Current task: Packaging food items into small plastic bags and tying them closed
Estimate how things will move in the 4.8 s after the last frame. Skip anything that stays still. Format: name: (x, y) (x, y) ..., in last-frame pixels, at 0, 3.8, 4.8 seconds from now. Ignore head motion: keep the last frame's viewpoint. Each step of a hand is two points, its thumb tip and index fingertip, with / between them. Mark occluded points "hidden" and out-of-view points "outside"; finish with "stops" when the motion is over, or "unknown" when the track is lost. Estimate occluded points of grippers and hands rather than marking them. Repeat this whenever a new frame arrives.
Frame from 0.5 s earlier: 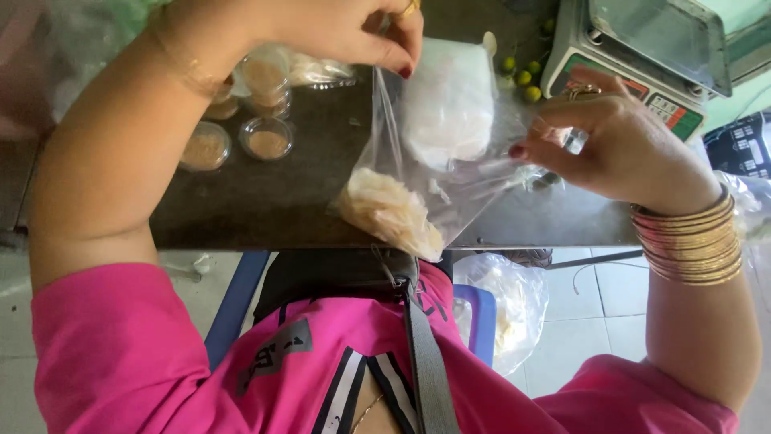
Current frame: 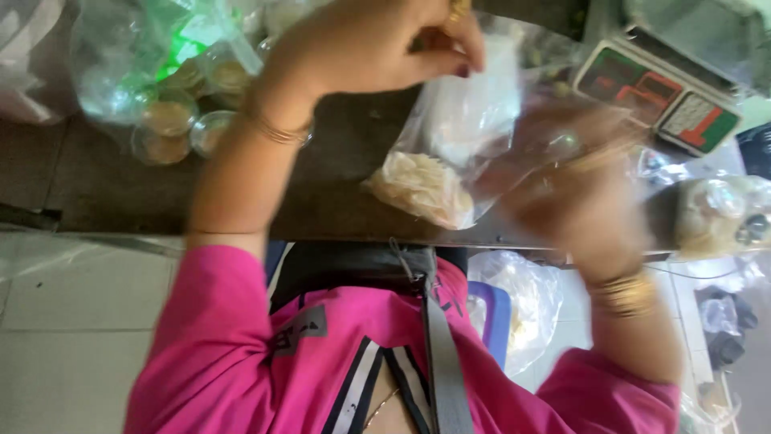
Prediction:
clear plastic bag of pale food strips: (428, 178) (501, 194) (473, 172)
right hand: (468, 169)/(483, 162) (577, 144)/(633, 117) (577, 148)/(580, 128)

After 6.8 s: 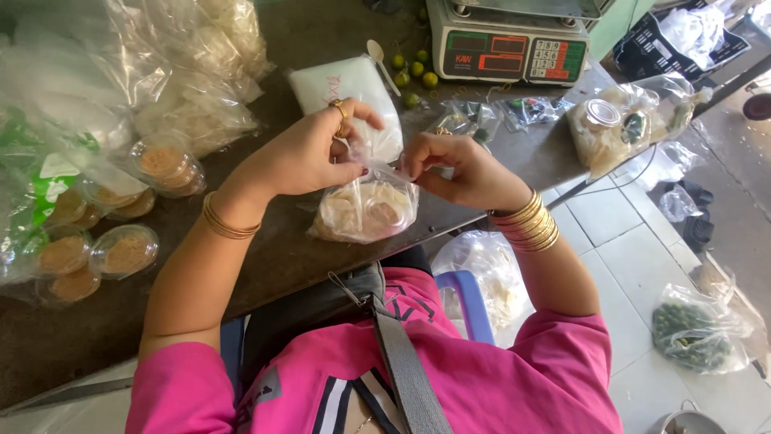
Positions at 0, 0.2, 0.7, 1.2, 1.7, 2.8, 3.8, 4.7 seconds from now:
clear plastic bag of pale food strips: (367, 205) (367, 207) (366, 204) (370, 209) (365, 200) (345, 204) (336, 201) (335, 202)
small clear bag of green limes: (452, 123) (452, 123) (452, 123) (452, 123) (442, 131) (399, 162) hidden hidden
left hand: (361, 167)/(375, 130) (366, 164)/(378, 142) (380, 170)/(392, 143) (395, 169)/(390, 141) (367, 154)/(373, 143) (380, 161)/(381, 128) (364, 157)/(374, 140) (358, 152)/(360, 146)
right hand: (411, 179)/(411, 175) (403, 177)/(403, 172) (398, 161)/(400, 147) (395, 156)/(401, 136) (461, 121)/(456, 118) (402, 139)/(400, 132) (441, 68)/(432, 70) (421, 79)/(428, 63)

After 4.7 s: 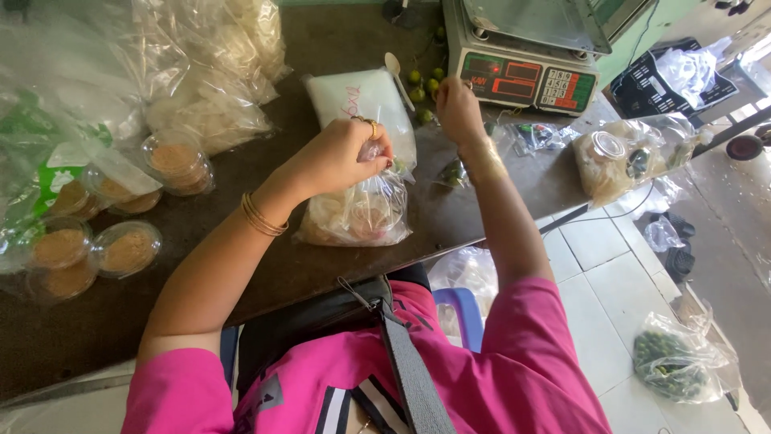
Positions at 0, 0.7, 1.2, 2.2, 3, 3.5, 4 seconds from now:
clear plastic bag of pale food strips: (357, 210) (357, 209) (410, 246) (379, 238) (389, 232) (392, 234) (383, 239)
small clear bag of green limes: hidden hidden (452, 196) hidden (413, 171) (406, 174) (399, 177)
thin yellow rubber band: hidden (395, 148) (349, 248) (414, 182) hidden hidden hidden
left hand: (385, 163)/(387, 157) (393, 152)/(392, 143) (424, 193)/(424, 183) (401, 180)/(400, 181) (390, 196)/(390, 183) (397, 195)/(401, 189) (413, 197)/(432, 154)
right hand: (440, 95)/(449, 81) (406, 146)/(401, 142) (295, 320)/(305, 260) (421, 203)/(403, 190) (427, 205)/(444, 207) (414, 215)/(414, 152) (410, 186)/(405, 158)

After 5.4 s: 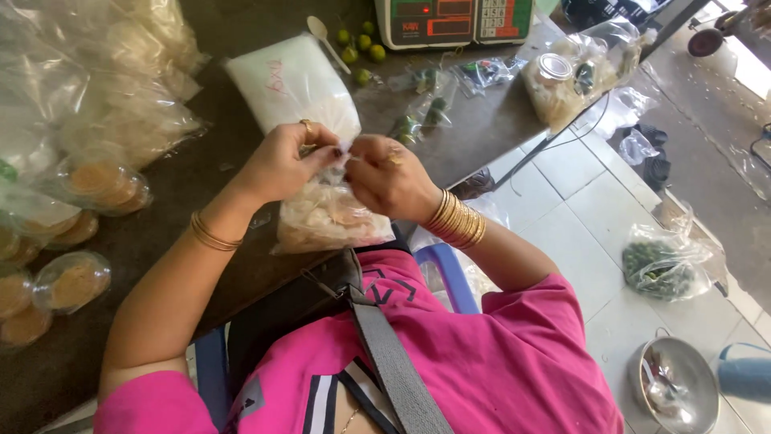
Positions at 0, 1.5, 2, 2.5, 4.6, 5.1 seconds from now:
clear plastic bag of pale food strips: (331, 217) (327, 220) (312, 201) (317, 201) (506, 100) (506, 100)
left hand: (338, 154)/(344, 150) (337, 154)/(324, 148) (330, 139)/(329, 126) (334, 149)/(326, 131) unknown
right hand: (348, 176)/(344, 170) (335, 142)/(336, 141) (349, 152)/(333, 148) (320, 159)/(327, 121) (305, 133)/(304, 132) (79, 175)/(101, 153)

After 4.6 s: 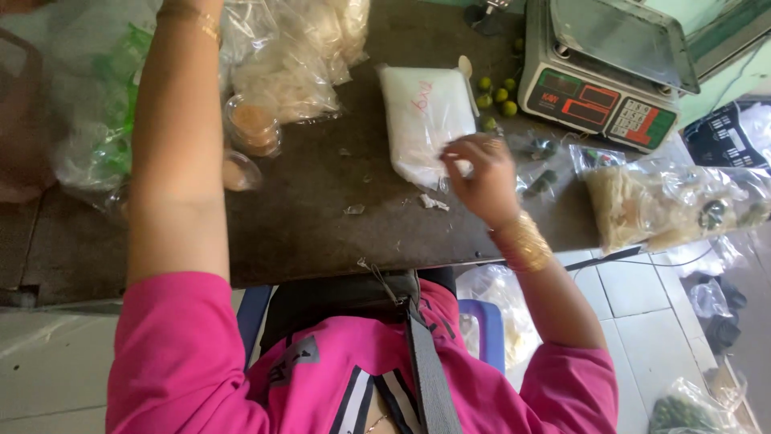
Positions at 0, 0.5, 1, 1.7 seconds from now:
small lidded cup of brown seasoning: (251, 118) (256, 118) (399, 195) hidden
clear plastic bag of pale food strips: (289, 84) hidden hidden (419, 207)
right hand: (440, 156)/(441, 155) (253, 113)/(272, 103) (407, 171)/(391, 152) (472, 187)/(458, 182)

